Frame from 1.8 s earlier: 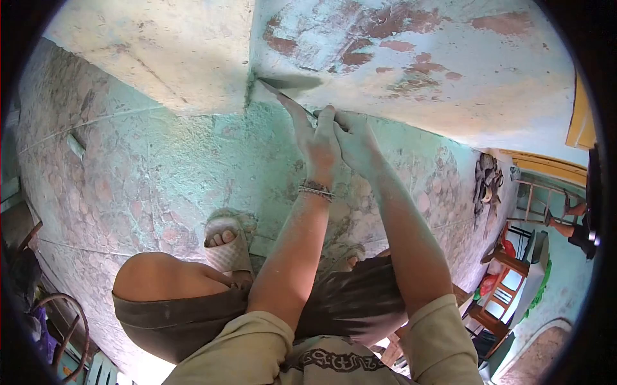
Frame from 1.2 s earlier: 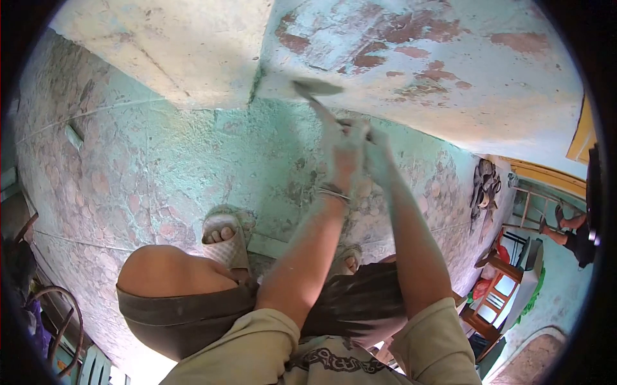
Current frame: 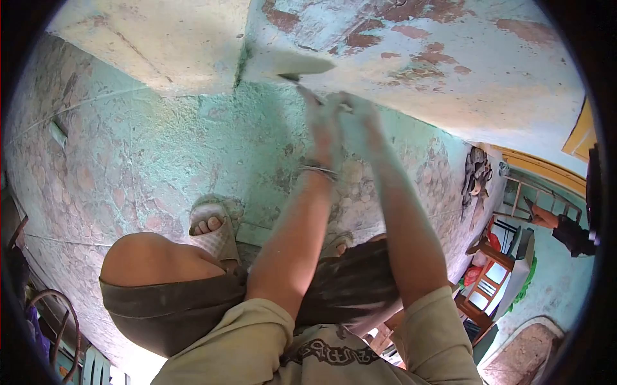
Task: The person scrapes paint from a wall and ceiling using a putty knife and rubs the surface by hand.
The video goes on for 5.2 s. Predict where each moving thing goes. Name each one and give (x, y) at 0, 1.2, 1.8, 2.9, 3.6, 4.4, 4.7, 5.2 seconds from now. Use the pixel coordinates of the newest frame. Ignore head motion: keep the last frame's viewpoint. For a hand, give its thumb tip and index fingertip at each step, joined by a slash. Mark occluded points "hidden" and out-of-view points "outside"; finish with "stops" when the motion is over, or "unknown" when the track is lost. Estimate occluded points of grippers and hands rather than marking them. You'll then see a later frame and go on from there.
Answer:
metal putty knife with wooden handle: (310, 93) (282, 73) (290, 61) (378, 118) (381, 140) (409, 142) (373, 132) (272, 68)
left hand: (340, 94)/(327, 83) (312, 83)/(310, 73) (354, 79)/(344, 63) (288, 42)/(271, 29) (290, 86)/(243, 52) (271, 111)/(239, 84) (273, 91)/(258, 84) (308, 79)/(296, 62)
right hand: (337, 108)/(334, 99) (308, 75)/(308, 85) (344, 76)/(336, 70) (390, 123)/(390, 118) (406, 156)/(395, 143) (426, 156)/(424, 143) (392, 143)/(384, 133) (301, 77)/(300, 77)

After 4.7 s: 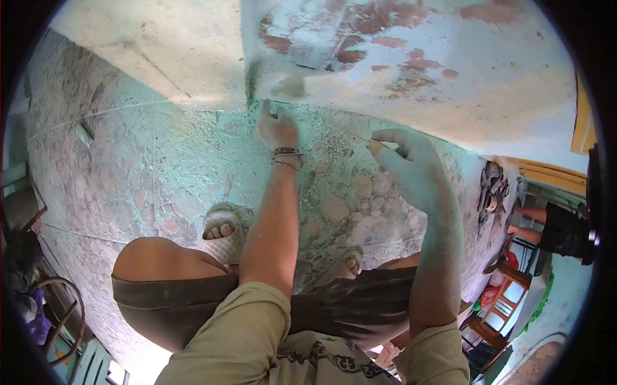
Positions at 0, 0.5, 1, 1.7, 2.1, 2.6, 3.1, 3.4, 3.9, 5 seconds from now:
metal putty knife with wooden handle: (364, 141) (273, 86) (386, 116) (424, 104) (436, 109) (418, 99) (437, 116) (429, 113) (406, 116) (385, 115)
left hand: (282, 108)/(269, 102) (303, 95)/(295, 80) (402, 118)/(367, 95) (455, 136)/(410, 85) (457, 130)/(413, 77) (464, 140)/(414, 80) (462, 146)/(413, 89) (450, 133)/(393, 83) (450, 137)/(383, 90) (425, 128)/(363, 90)
right hand: (381, 149)/(377, 142) (296, 93)/(297, 93) (407, 152)/(400, 144) (449, 136)/(432, 128) (460, 134)/(443, 128) (450, 123)/(434, 119) (456, 131)/(439, 127) (444, 129)/(428, 121) (423, 133)/(411, 128) (406, 131)/(395, 133)

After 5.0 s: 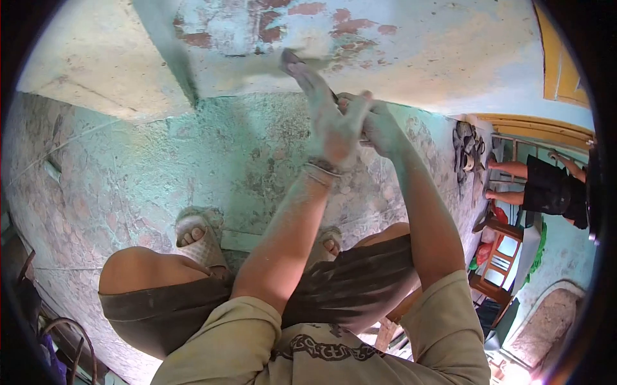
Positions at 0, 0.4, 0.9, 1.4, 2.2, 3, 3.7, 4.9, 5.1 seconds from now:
metal putty knife with wooden handle: (326, 87) (330, 89) (341, 101) (328, 87) (315, 86) (292, 86) (271, 74) (241, 87) (232, 84)
left hand: (368, 91)/(297, 66) (365, 91)/(295, 67) (362, 110)/(341, 93) (338, 93)/(341, 87) (327, 94)/(330, 96) (314, 92)/(317, 96) (299, 94)/(296, 88) (262, 85)/(261, 75) (252, 85)/(255, 76)
right hand: (352, 100)/(342, 104) (356, 102)/(346, 106) (366, 123)/(357, 115) (346, 100)/(345, 94) (336, 99)/(332, 94) (320, 100)/(318, 95) (304, 88)/(301, 84) (269, 97)/(268, 94) (260, 91)/(261, 88)

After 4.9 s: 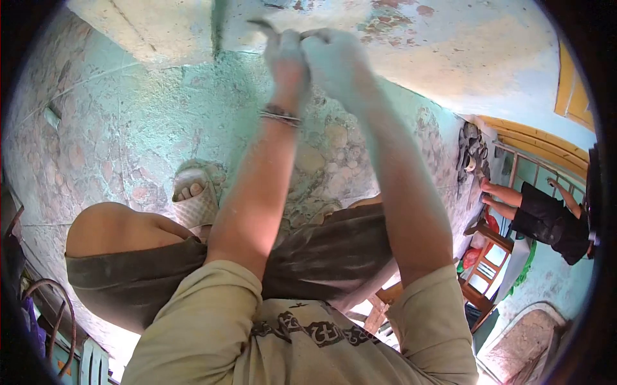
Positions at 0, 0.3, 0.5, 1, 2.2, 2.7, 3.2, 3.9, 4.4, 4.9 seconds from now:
metal putty knife with wooden handle: (278, 33) (270, 28) (269, 21) (272, 25) (268, 24) (274, 29) (323, 49) (386, 55) (430, 46) (495, 58)
left hand: (298, 36)/(297, 28) (289, 33)/(292, 27) (286, 33)/(286, 25) (291, 33)/(290, 36) (282, 28)/(279, 22) (285, 35)/(278, 23) (336, 51)/(307, 35) (407, 57)/(356, 39) (417, 32)/(428, 36) (516, 100)/(500, 41)
right hand: (309, 43)/(303, 44) (301, 35)/(298, 37) (298, 34)/(293, 35) (294, 37)/(293, 40) (304, 36)/(298, 39) (299, 40)/(292, 44) (355, 65)/(341, 64) (427, 88)/(405, 78) (460, 90)/(445, 68) (500, 105)/(493, 84)

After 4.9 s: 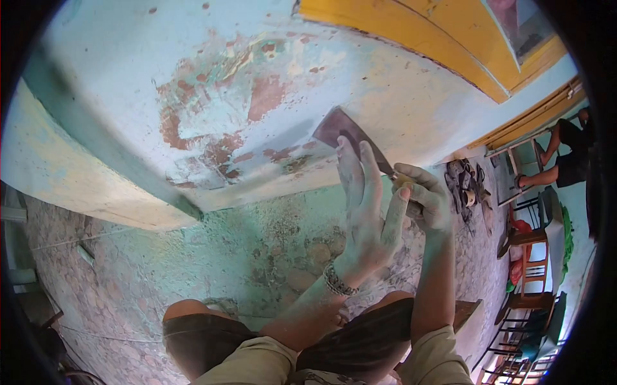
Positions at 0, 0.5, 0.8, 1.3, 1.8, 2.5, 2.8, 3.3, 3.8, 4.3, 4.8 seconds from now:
metal putty knife with wooden handle: (374, 154) (333, 153) (345, 181) (350, 171) (327, 118) (207, 120) (178, 130) (228, 135) (194, 184) (262, 176) (242, 181)
left hand: (399, 190)/(357, 147) (357, 176)/(300, 141) (305, 166)/(294, 148) (236, 178)/(244, 184) (380, 178)/(331, 116) (283, 169)/(210, 113) (245, 170)/(175, 118) (274, 187)/(205, 133) (254, 204)/(207, 167) (287, 206)/(240, 170) (281, 202)/(231, 173)
right hand: (406, 187)/(396, 168) (378, 189)/(363, 170) (390, 207)/(375, 188) (395, 207)/(380, 184) (393, 175)/(375, 153) (309, 175)/(298, 148) (273, 174)/(267, 146) (298, 191)/(291, 164) (249, 203)/(252, 182) (303, 205)/(302, 187) (293, 204)/(289, 188)

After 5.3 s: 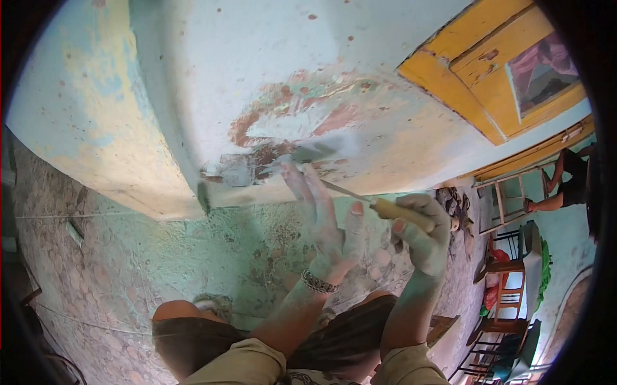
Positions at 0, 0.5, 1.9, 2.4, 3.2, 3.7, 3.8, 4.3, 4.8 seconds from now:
metal putty knife with wooden handle: (352, 194) (459, 115) (378, 127) (389, 128) (367, 90) (331, 95) (290, 132) (321, 132) (293, 154)
left hand: (364, 204)/(305, 162) (429, 191)/(437, 123) (395, 199)/(384, 133) (423, 194)/(386, 125) (399, 180)/(360, 97) (382, 179)/(328, 108) (370, 180)/(309, 123) (371, 186)/(328, 130) (362, 191)/(312, 146)

